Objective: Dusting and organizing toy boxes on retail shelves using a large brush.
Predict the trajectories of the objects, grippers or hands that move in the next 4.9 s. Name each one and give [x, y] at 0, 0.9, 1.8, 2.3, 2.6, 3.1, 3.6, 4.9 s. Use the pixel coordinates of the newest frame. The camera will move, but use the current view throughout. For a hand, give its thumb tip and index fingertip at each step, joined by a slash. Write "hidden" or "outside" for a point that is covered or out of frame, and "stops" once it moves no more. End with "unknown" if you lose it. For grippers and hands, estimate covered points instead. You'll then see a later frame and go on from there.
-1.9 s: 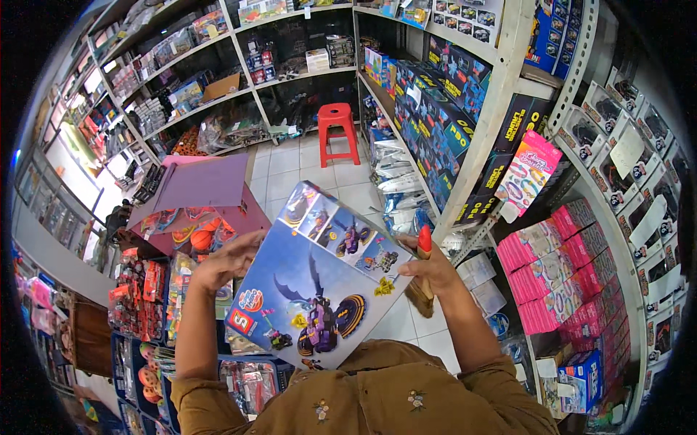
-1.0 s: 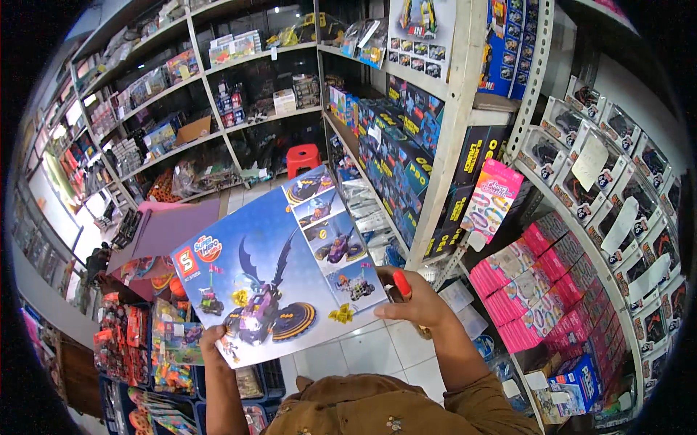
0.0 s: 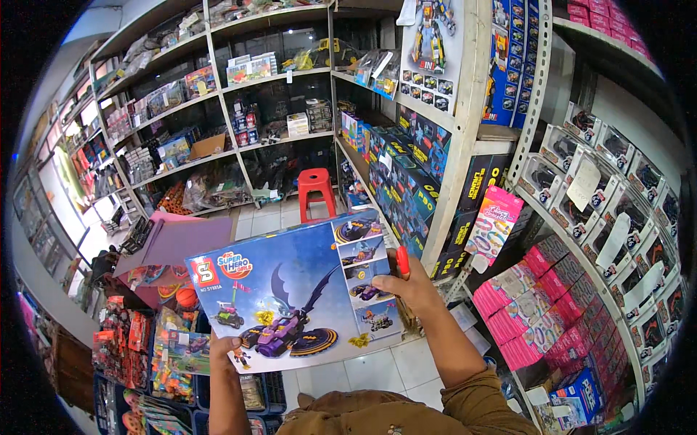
blue Super Hero toy box: [294, 291] [316, 295] [303, 270] [305, 256] [306, 246] [305, 258] [333, 236] [320, 227]
large brush with red-tipped handle: [406, 285] [419, 268] [423, 290] [413, 272] [379, 287] [375, 309] [371, 325] [368, 329]
left hand: [228, 325]/[233, 311] [248, 315]/[256, 292] [230, 297]/[245, 282] [236, 275]/[257, 268] [245, 277]/[257, 268] [277, 285]/[231, 241] [300, 279]/[238, 237] [272, 299]/[257, 283]
right hand: [374, 280]/[370, 262] [403, 267]/[394, 265] [388, 292]/[406, 244] [386, 264]/[386, 225] [361, 278]/[360, 246] [359, 286]/[370, 260] [361, 299]/[370, 280] [357, 300]/[363, 280]

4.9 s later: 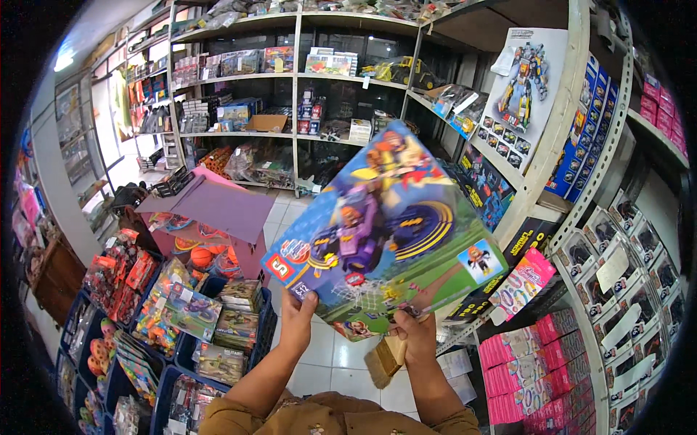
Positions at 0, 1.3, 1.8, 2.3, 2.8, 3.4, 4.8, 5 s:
blue Super Hero toy box: [381, 239] [337, 306] [352, 289] [360, 282] [354, 279] [312, 244] [243, 216] [247, 211]
large brush with red-tipped handle: [394, 346] [375, 388] [391, 371] [414, 363] [413, 357] [379, 320] [317, 262] [320, 256]
left hand: [313, 292]/[299, 272] [307, 290]/[300, 245] [297, 279]/[288, 225] [281, 264]/[280, 218] [277, 265]/[280, 222] [243, 239]/[250, 197] [190, 227]/[191, 195] [196, 223]/[198, 194]
right hand: [395, 317]/[404, 300] [377, 347]/[367, 355] [386, 344]/[394, 336] [407, 334]/[413, 323] [407, 327]/[411, 315] [370, 287]/[377, 279] [297, 244]/[307, 233] [300, 239]/[310, 228]

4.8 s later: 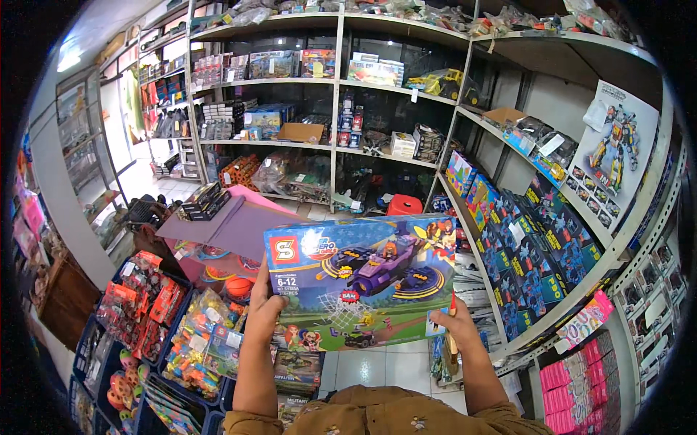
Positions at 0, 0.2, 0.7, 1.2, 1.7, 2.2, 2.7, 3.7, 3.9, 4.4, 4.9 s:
blue Super Hero toy box: [362, 285] [365, 277] [402, 240] [439, 214] [426, 188] [413, 178] [402, 161] [410, 138] [409, 137] [420, 135] [434, 127]
large brush with red-tipped handle: [452, 332] [458, 326] [476, 286] [496, 255] [474, 221] [456, 211] [442, 184] [437, 146] [436, 149] [437, 158] [434, 165]
left hand: [283, 303]/[272, 252] [290, 295]/[281, 250] [339, 255]/[334, 221] [392, 219]/[387, 200] [387, 188]/[384, 175] [378, 169]/[375, 161] [372, 158]/[368, 150] [389, 128]/[392, 129] [393, 126]/[395, 125] [402, 123]/[405, 123] [413, 120]/[421, 120]
right hand: [431, 314]/[432, 296] [435, 310]/[436, 292] [456, 272]/[456, 261] [479, 240]/[479, 235] [462, 209]/[462, 210] [449, 190]/[443, 199] [434, 168]/[429, 175] [435, 145]/[435, 138] [433, 149]/[436, 141] [435, 152]/[441, 156] [447, 156]/[442, 157]

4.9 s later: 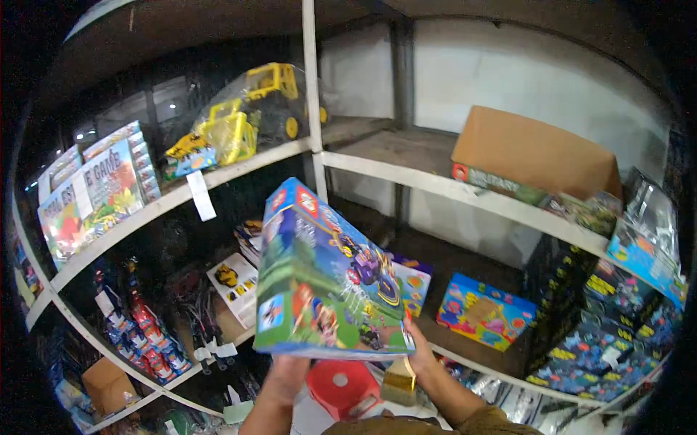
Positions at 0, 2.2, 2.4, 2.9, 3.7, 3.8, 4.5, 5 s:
blue Super Hero toy box: [329, 283] [380, 226] [387, 215] [375, 132] [381, 97] [378, 94] [401, 110] [403, 118]
large brush with red-tipped handle: [401, 368] [437, 320] [455, 311] [498, 198] [484, 110] [480, 111] [482, 115] [482, 124]
left hand: [291, 363]/[296, 311] [300, 244]/[305, 223] [309, 241]/[312, 217] [310, 176]/[305, 158] [336, 129]/[328, 112] [334, 128]/[324, 111] [359, 136]/[357, 120] [360, 144]/[359, 125]
right hand: [406, 320]/[387, 325] [419, 296]/[452, 267] [434, 293]/[469, 258] [444, 194]/[469, 156] [444, 96]/[451, 60] [441, 95]/[448, 60] [449, 100]/[459, 78] [447, 103]/[458, 83]

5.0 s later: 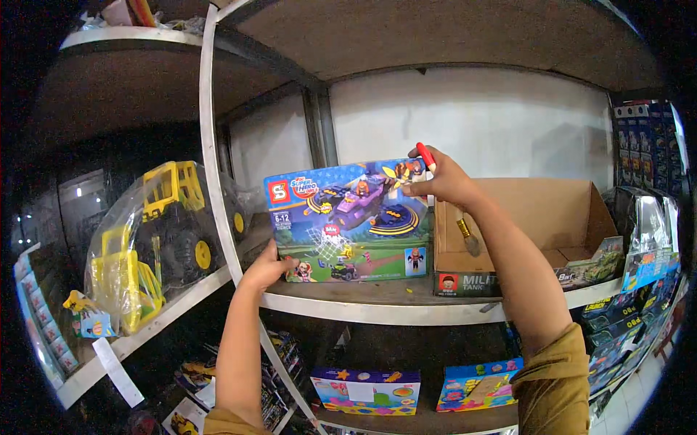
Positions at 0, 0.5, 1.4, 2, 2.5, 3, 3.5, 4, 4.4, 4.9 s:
large brush with red-tipped handle: [453, 207] [444, 208] [450, 203] [447, 204] [446, 208] [446, 209] [440, 212] [415, 178] stops
left hand: [298, 264]/[291, 237] [291, 254]/[281, 234] [304, 255]/[284, 232] [302, 255]/[290, 236] [304, 255]/[293, 236] [303, 255]/[290, 238] [300, 254]/[290, 238] [300, 255]/[289, 238] [300, 253]/[289, 237] [302, 248]/[289, 234]

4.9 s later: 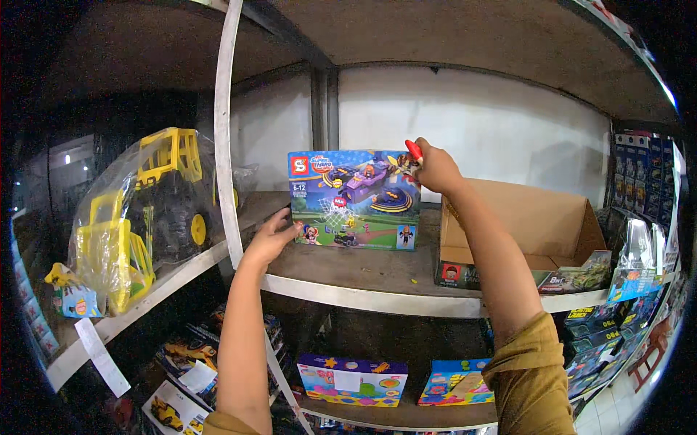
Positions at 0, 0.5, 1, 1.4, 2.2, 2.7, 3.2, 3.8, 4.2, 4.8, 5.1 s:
large brush with red-tipped handle: [423, 161] [419, 164] [473, 240] [503, 270] [510, 327] [446, 396] outside outside outside hidden hidden
left hand: [302, 225]/[288, 210] [300, 228]/[287, 212] [293, 227]/[283, 209] [294, 225]/[285, 209] [283, 235]/[279, 213] outside/[329, 420] outside outside unknown
right hand: [417, 175]/[417, 150] [410, 175]/[414, 146] [427, 242]/[425, 208] [461, 270]/[458, 242] [494, 322]/[501, 286] [425, 394]/[419, 371] outside/[398, 427] outside outside unknown

